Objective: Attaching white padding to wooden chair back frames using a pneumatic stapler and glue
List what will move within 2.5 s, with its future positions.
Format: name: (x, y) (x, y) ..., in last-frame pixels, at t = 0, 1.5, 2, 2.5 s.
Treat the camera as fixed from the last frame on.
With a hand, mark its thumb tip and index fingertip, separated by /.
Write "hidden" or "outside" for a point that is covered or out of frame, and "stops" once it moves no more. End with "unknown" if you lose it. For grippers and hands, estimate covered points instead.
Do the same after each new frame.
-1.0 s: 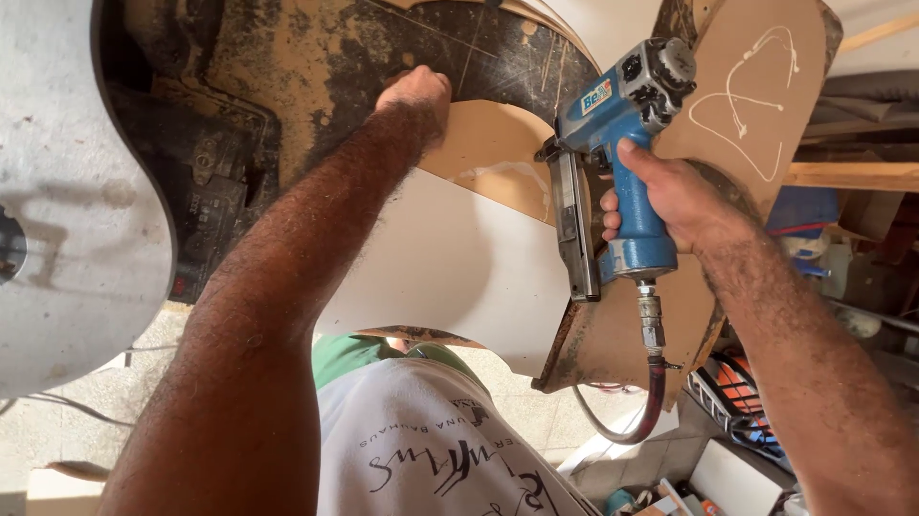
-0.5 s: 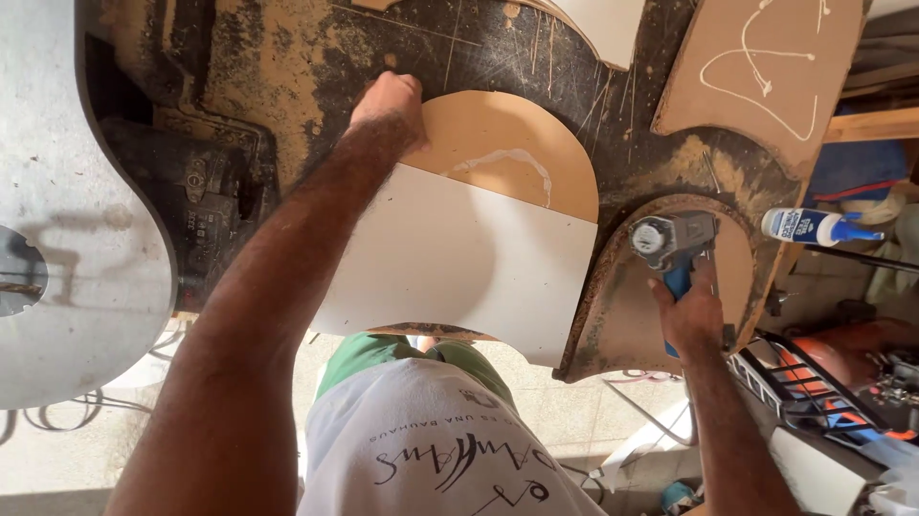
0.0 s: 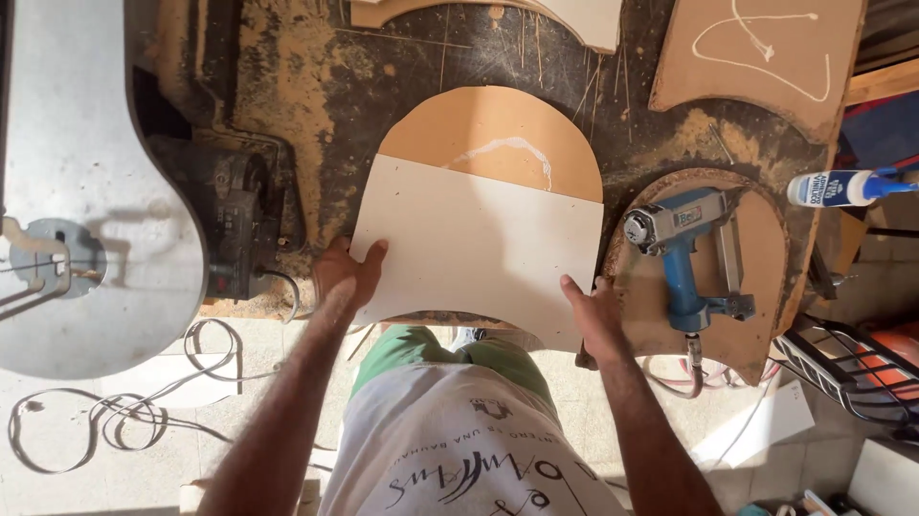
wooden chair back with white panel: (481, 218) outside outside outside
left hand: (386, 241)/(347, 237) outside outside outside

